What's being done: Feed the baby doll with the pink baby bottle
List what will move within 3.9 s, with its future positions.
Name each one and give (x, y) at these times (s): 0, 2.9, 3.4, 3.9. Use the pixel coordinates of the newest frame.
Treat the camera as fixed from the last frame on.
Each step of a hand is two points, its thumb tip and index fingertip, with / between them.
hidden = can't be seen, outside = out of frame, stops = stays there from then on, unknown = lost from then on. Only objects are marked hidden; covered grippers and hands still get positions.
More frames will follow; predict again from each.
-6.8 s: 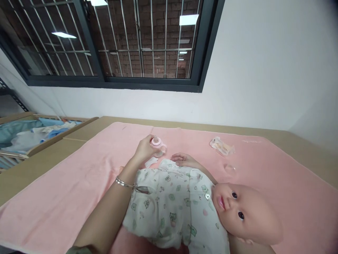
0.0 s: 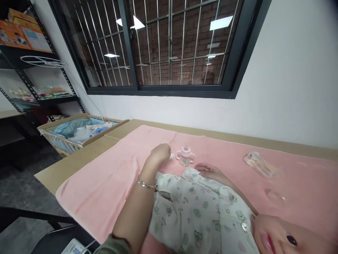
small white wipe: (172, 156) (169, 164) stops

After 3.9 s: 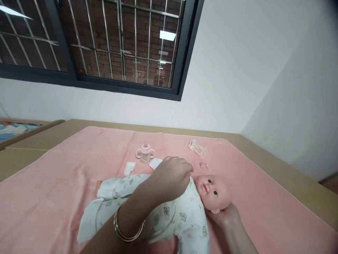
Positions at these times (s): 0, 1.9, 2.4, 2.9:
baby doll: (172, 210) (158, 200) stops
clear bottle cap: (204, 167) (204, 167) (172, 155) (143, 145)
left hand: (185, 173)/(183, 183) (93, 137)/(93, 123) outside unknown
right hand: (215, 191)/(207, 182) (208, 168)/(208, 160) (192, 155)/(189, 149) (146, 149)/(142, 139)

